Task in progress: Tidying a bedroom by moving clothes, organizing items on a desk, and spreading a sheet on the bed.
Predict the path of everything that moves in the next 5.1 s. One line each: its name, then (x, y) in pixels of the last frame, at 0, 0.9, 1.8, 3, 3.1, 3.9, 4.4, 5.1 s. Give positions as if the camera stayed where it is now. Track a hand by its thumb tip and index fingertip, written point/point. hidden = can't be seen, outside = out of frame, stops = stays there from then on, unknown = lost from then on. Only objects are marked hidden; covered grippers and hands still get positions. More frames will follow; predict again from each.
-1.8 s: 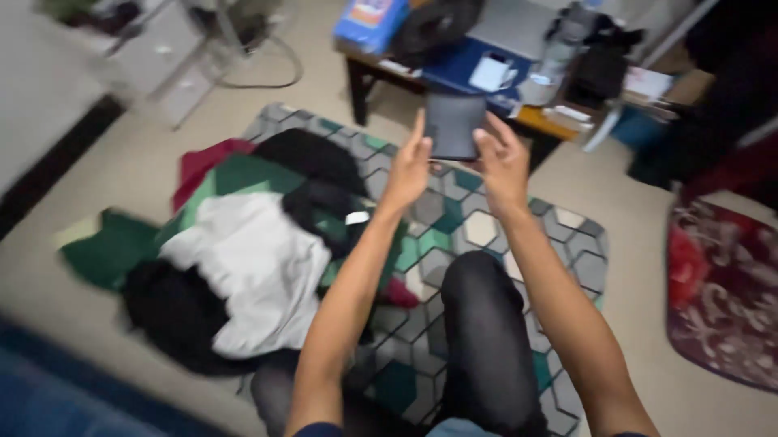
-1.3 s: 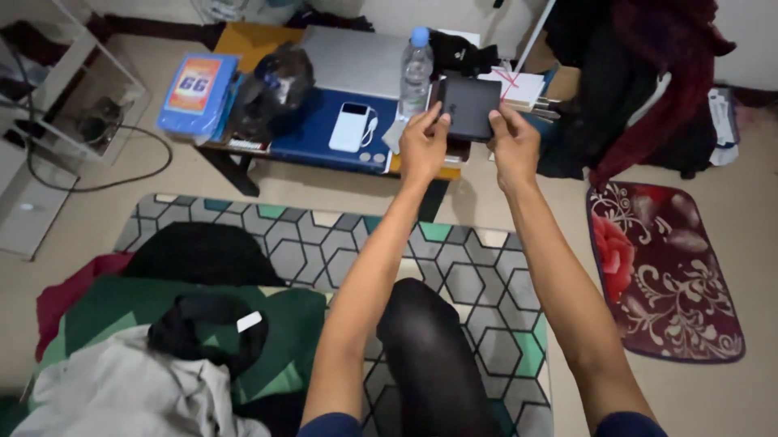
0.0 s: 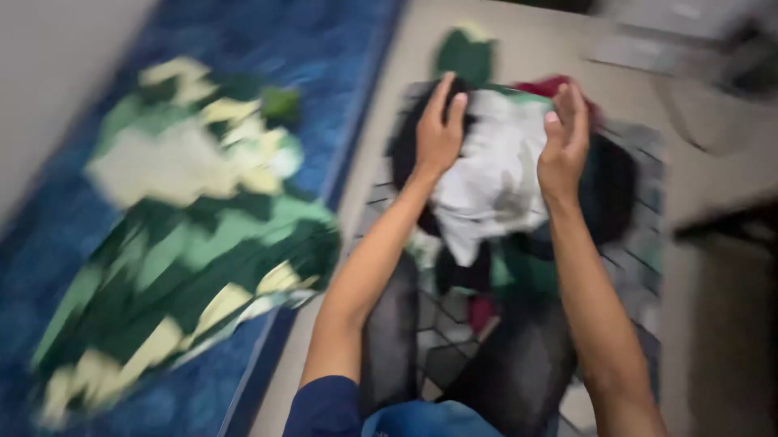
bunch of artificial purple flowers: (281, 106) (281, 106) (291, 28) outside outside outside hidden hidden
left hand: (460, 99)/(449, 76) (202, 190)/(203, 179) (283, 75)/(290, 64) outside outside (753, 301)/(761, 296) (469, 35)/(488, 19) (168, 187)/(181, 179)
right hand: (551, 115)/(571, 84) (291, 137)/(296, 132) (284, 77)/(288, 68) outside outside (751, 338)/(723, 306) (569, 67)/(567, 36) (263, 179)/(297, 172)

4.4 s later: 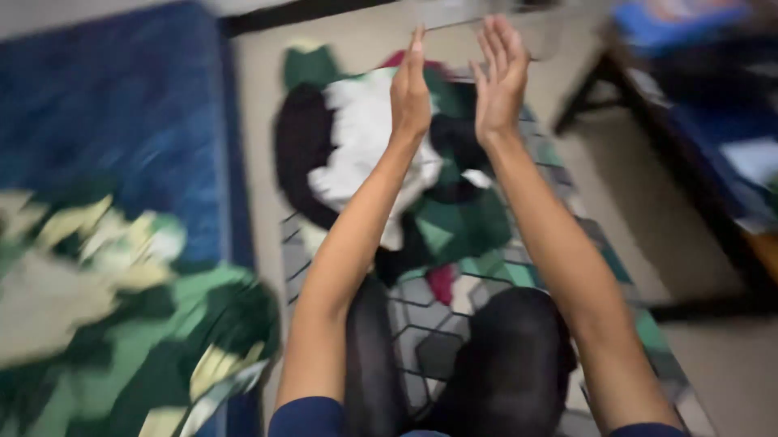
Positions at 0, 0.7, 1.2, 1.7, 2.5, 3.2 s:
green and yellow zigzag bed sheet: (122, 322) (122, 322) (122, 322) (88, 358) outside outside
left hand: (414, 48)/(419, 27) (138, 328)/(145, 312) (278, 351)/(297, 349) (225, 364)/(231, 360) outside outside
right hand: (521, 44)/(499, 17) (238, 268)/(269, 245) (272, 327)/(270, 336) (239, 337)/(242, 348) outside outside

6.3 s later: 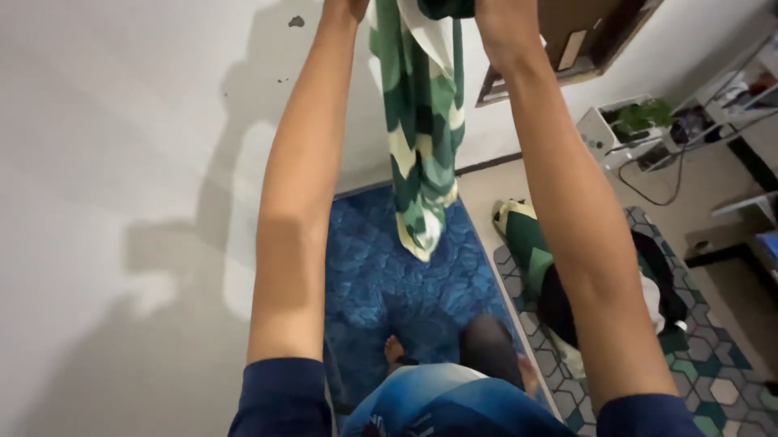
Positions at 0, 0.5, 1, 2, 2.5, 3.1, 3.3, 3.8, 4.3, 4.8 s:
green and yellow zigzag bed sheet: (422, 115) (404, 122) (392, 171) (410, 197) (399, 215) (405, 228) (406, 232) (409, 246) (392, 254) (417, 302)
right hand: outside (420, 71)/(423, 69) (436, 121)/(426, 147) (581, 181)/(570, 176) (556, 250)/(549, 242) (559, 277)/(556, 272) (559, 278)/(548, 273) (554, 302)/(542, 293) (511, 296)/(503, 286) (542, 326)/(528, 322)

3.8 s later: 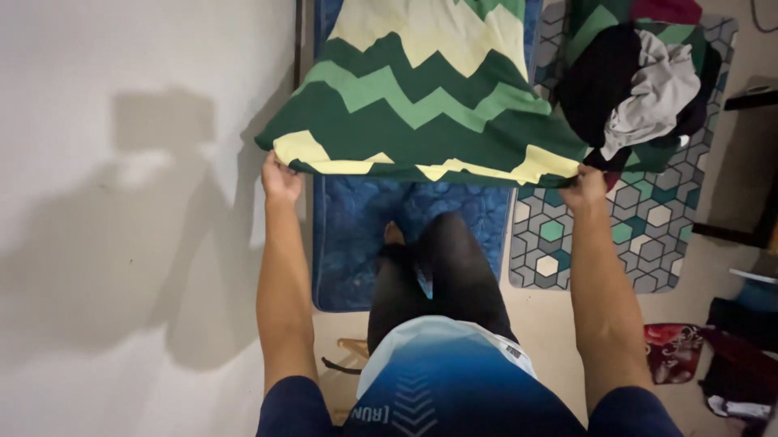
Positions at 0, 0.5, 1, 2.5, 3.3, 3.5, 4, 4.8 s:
green and yellow zigzag bed sheet: (423, 97) (406, 118) (435, 179) (385, 287) (407, 271) (397, 271) (407, 281) (406, 280)
left hand: (273, 147)/(284, 139) (287, 174)/(273, 160) (299, 207)/(281, 185) (247, 347)/(242, 328) (430, 312)/(440, 304) (426, 309)/(433, 303) (417, 305)/(420, 299) (382, 309)/(380, 302)
right hand: (576, 161)/(566, 149) (535, 162)/(528, 149) (561, 197)/(547, 189) (503, 346)/(491, 337) (471, 311)/(465, 309) (460, 306)/(455, 306) (454, 299)/(445, 295) (449, 289)/(443, 284)

